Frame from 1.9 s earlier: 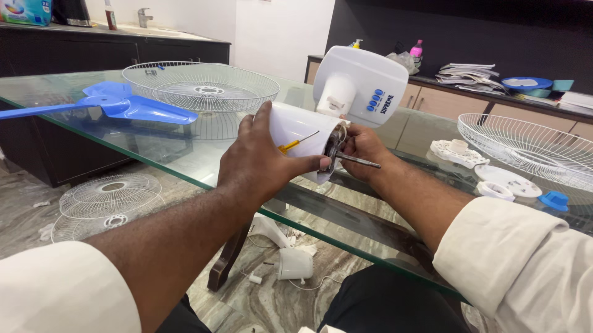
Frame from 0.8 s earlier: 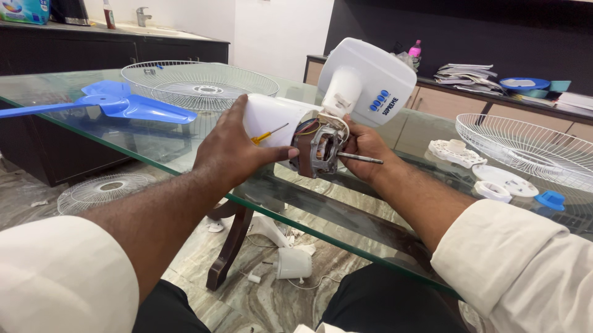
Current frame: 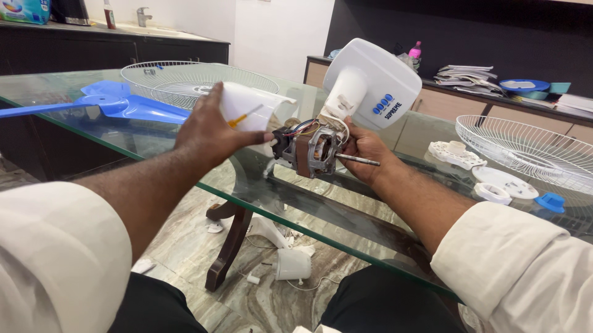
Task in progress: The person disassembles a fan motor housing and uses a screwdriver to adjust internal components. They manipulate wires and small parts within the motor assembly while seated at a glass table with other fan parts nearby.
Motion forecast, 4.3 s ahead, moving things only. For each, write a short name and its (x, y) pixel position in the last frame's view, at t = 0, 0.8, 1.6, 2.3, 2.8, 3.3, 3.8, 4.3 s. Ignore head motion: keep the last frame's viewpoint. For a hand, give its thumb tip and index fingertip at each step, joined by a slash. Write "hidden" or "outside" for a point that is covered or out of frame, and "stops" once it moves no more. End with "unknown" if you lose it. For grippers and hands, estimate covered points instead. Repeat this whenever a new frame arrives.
white cylindrical motor cover: (248, 111) (192, 46) (195, 72) stops
yellow screwdriver: (241, 118) (168, 28) (219, 86) (248, 113) (252, 116) (259, 118) (265, 123) (262, 122)
metal fan motor with wires: (309, 147) (304, 153) (308, 153) (310, 147) (310, 150) (318, 148) (339, 151) (374, 156)
white fan stand with base: (359, 87) (339, 94) (333, 94) (334, 88) (334, 90) (329, 88) (326, 88) (330, 93)
left hand: (273, 143)/(214, 85) (207, 55)/(150, 15) (239, 103)/(214, 89) (268, 122)/(261, 132) (271, 124)/(273, 120) (278, 127)/(272, 133) (280, 140)/(275, 140) (279, 144)/(275, 139)
right hand: (348, 117)/(336, 118) (337, 123)/(327, 127) (339, 122)/(328, 132) (356, 123)/(353, 123) (338, 172)/(346, 117) (350, 167)/(352, 146) (374, 164)/(374, 162) (409, 164)/(406, 161)

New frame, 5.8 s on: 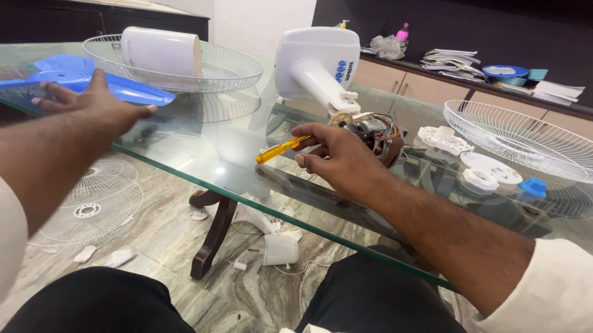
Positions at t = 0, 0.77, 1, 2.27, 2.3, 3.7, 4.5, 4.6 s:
yellow screwdriver: (289, 145) (293, 139) (295, 139) (330, 106) (330, 106) (405, 116) (431, 104) (419, 107)
metal fan motor with wires: (375, 137) (375, 137) (375, 137) (375, 137) (375, 137) (379, 150) (368, 140) (368, 140)
white fan stand with base: (315, 74) (315, 74) (315, 74) (315, 74) (315, 74) (296, 81) (245, 89) (241, 88)
blue fan blade: (72, 77) (69, 40) (68, 34) hidden hidden (89, 80) stops
left hand: (155, 108)/(93, 67) (117, 69)/(100, 79) (107, 57)/(82, 37) (198, 89)/(181, 71) (196, 87)/(180, 73) (358, 152)/(338, 134) (340, 148)/(331, 125) (316, 134)/(306, 107)
right hand: (298, 161)/(294, 134) (306, 156)/(300, 127) (308, 156)/(302, 125) (332, 115)/(337, 100) (331, 115)/(337, 99) (378, 112)/(376, 127) (409, 86)/(399, 103) (399, 96)/(396, 107)

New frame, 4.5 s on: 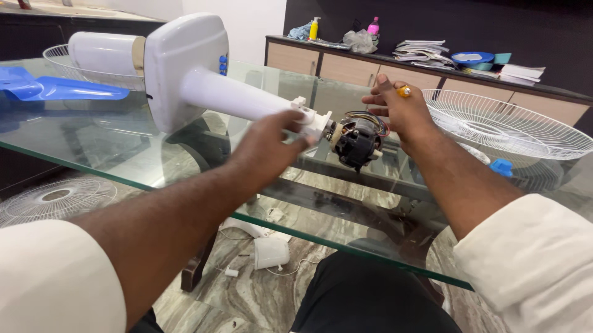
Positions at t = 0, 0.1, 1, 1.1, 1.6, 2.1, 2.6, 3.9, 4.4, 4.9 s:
yellow screwdriver: (404, 92) (393, 96) (399, 92) (400, 93) (373, 88) (361, 80) (359, 87) (366, 115) (361, 128) (360, 126)
metal fan motor with wires: (358, 142) (358, 142) (358, 142) (358, 142) (358, 142) (358, 142) (358, 142) (341, 130) stops
white fan stand with base: (206, 86) (203, 85) (186, 86) (186, 86) (187, 81) stops
left hand: (315, 143)/(305, 119) (289, 130)/(278, 102) (222, 106)/(222, 118) (213, 103)/(211, 119) (192, 87)/(205, 97) (236, 110)/(239, 119) (250, 100)/(252, 118) (332, 139)/(329, 113) (329, 136)/(329, 113) (327, 132)/(326, 111)
right hand: (381, 75)/(372, 93) (372, 86)/(370, 98) (397, 67)/(369, 93) (381, 78)/(380, 86) (359, 81)/(354, 78) (356, 84)/(356, 78) (361, 95)/(361, 84) (344, 141)/(372, 131) (349, 147)/(366, 148) (355, 139)/(358, 145)

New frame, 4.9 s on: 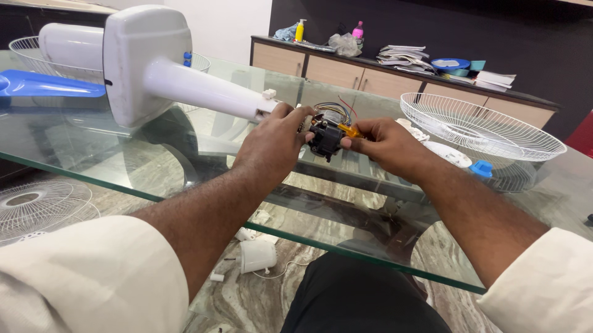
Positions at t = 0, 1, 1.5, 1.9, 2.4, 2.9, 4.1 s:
left hand: (313, 135)/(312, 114) (311, 134)/(309, 114) (310, 129)/(308, 114) (310, 128)/(307, 115) (311, 133)/(310, 114) (303, 128)/(304, 111) (293, 159)/(303, 138)
right hand: (341, 142)/(343, 149) (342, 136)/(344, 154) (335, 148)/(344, 146) (335, 149)/(338, 151) (342, 129)/(345, 152) (327, 137)/(333, 150) (337, 131)/(338, 144)

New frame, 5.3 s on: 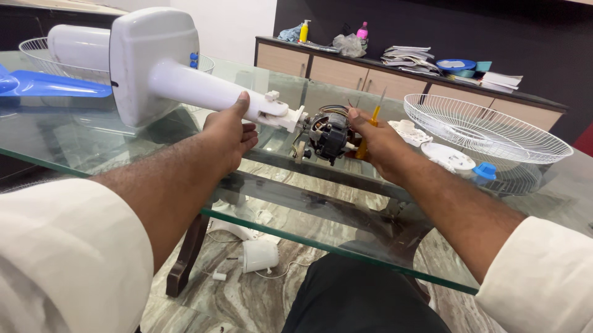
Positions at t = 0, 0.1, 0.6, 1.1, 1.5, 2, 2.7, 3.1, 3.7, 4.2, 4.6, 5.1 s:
metal fan motor with wires: (332, 135) (332, 135) (335, 139) (331, 141) (331, 142) (329, 141) (325, 144) stops
white fan stand with base: (171, 80) (172, 80) (188, 78) (186, 77) (197, 65) (203, 66) (206, 72) (208, 69) (220, 68) (218, 64) (218, 66) (223, 69)
left hand: (246, 96)/(244, 114) (244, 96)/(244, 111) (249, 92)/(251, 108) (245, 89)/(248, 102) (253, 80)/(253, 95) (251, 81)/(249, 97) (260, 86)/(267, 99) (251, 84)/(262, 100) (257, 79)/(264, 94) (246, 75)/(253, 88) (248, 87)/(249, 99) (285, 125)/(270, 87)
right hand: (353, 110)/(341, 111) (354, 109)/(343, 112) (356, 107)/(341, 117) (351, 115)/(334, 117) (356, 116)/(341, 115) (355, 116)/(340, 115) (348, 116)/(336, 119) (346, 119)/(336, 122) (353, 123)/(344, 127) (350, 125)/(344, 128) (349, 120)/(341, 128) (350, 119)/(341, 128)

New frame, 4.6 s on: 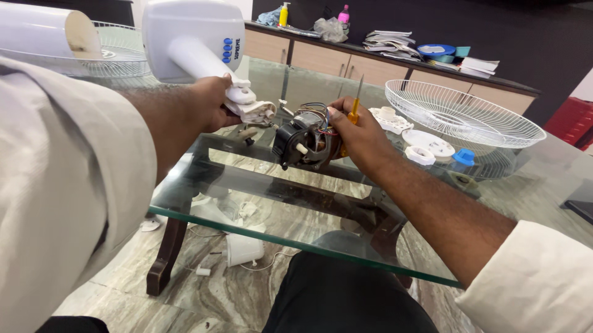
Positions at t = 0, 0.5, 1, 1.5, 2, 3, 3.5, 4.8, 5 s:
yellow screwdriver: (354, 111) (356, 109) (356, 107) (356, 108) (356, 106) (355, 108) (356, 109) (315, 96) (296, 88)
metal fan motor with wires: (307, 140) (310, 138) (308, 137) (312, 139) (309, 138) (309, 138) (309, 138) (273, 131) (264, 129)
white fan stand with base: (193, 52) (194, 54) (193, 49) (189, 52) (191, 52) (121, 22) (97, 32) (77, 36) (77, 36)
left hand: (227, 74)/(229, 87) (267, 114)/(251, 74) (252, 115)/(257, 94) (221, 105)/(205, 102) (206, 100)/(177, 94) (133, 66)/(113, 75) (114, 77)/(95, 84) (241, 96)/(228, 86) (258, 134)/(236, 93)
right hand: (333, 109)/(325, 117) (334, 107)/(325, 117) (335, 105)/(327, 115) (335, 107)/(327, 116) (336, 106)/(327, 115) (334, 106)/(324, 118) (333, 106)/(323, 117) (297, 92)/(294, 111) (277, 81)/(274, 105)

